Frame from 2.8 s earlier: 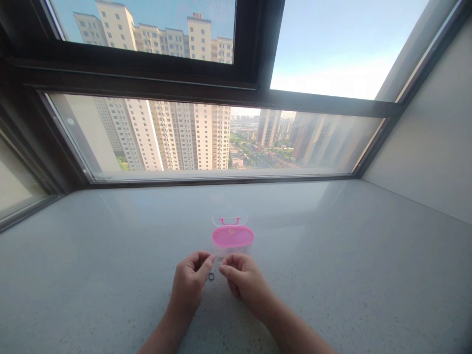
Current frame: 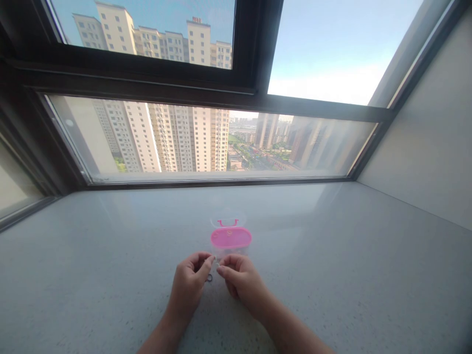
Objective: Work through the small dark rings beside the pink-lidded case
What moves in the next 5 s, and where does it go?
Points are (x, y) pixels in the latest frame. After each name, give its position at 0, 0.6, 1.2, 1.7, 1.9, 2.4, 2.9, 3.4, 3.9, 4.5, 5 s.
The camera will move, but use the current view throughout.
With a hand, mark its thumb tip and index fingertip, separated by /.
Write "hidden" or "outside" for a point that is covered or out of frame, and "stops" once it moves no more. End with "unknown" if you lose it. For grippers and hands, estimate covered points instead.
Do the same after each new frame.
small silvery ring: (215, 259) (214, 258) (216, 261) (218, 260) (218, 260) (220, 259) (220, 260) (247, 236) hidden hidden hidden
small silvery ring: (219, 261) (219, 261) (219, 261) (220, 260) (220, 260) (221, 259) (221, 260) (247, 236) hidden hidden hidden
left hand: (215, 258)/(215, 263) (215, 258)/(215, 263) (216, 261)/(216, 266) (219, 263)/(219, 267) (220, 263)/(219, 267) (219, 261)/(219, 267) (220, 261)/(220, 268) (203, 252)/(206, 257) (199, 251)/(203, 255) (196, 247)/(201, 252) (207, 268)/(208, 266)
right hand: (217, 266)/(221, 271) (219, 266)/(221, 271) (220, 263)/(223, 270) (221, 262)/(225, 271) (221, 262)/(225, 271) (223, 260)/(219, 265) (224, 261)/(226, 266) (248, 236)/(248, 240) (242, 234)/(241, 236) (251, 224)/(252, 227) (216, 284)/(207, 274)

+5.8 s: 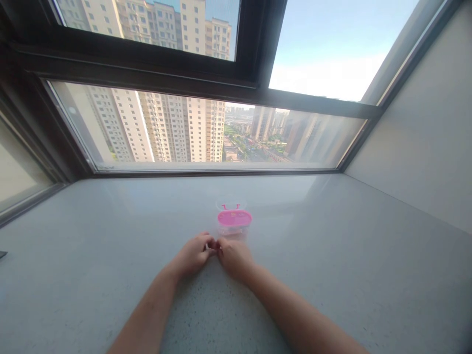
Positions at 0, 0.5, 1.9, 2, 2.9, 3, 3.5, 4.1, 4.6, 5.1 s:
small dark ring: (216, 247) (220, 241) hidden hidden (221, 238) stops
small dark ring: (221, 248) (224, 247) hidden hidden (226, 236) stops
left hand: (214, 251)/(214, 253) (222, 240)/(222, 240) (224, 244)/(225, 248) (225, 244)/(224, 248) (222, 237)/(220, 243) stops
right hand: (219, 249)/(217, 249) (227, 248)/(225, 250) (224, 248)/(222, 254) (225, 249)/(224, 254) (227, 238)/(226, 244) stops

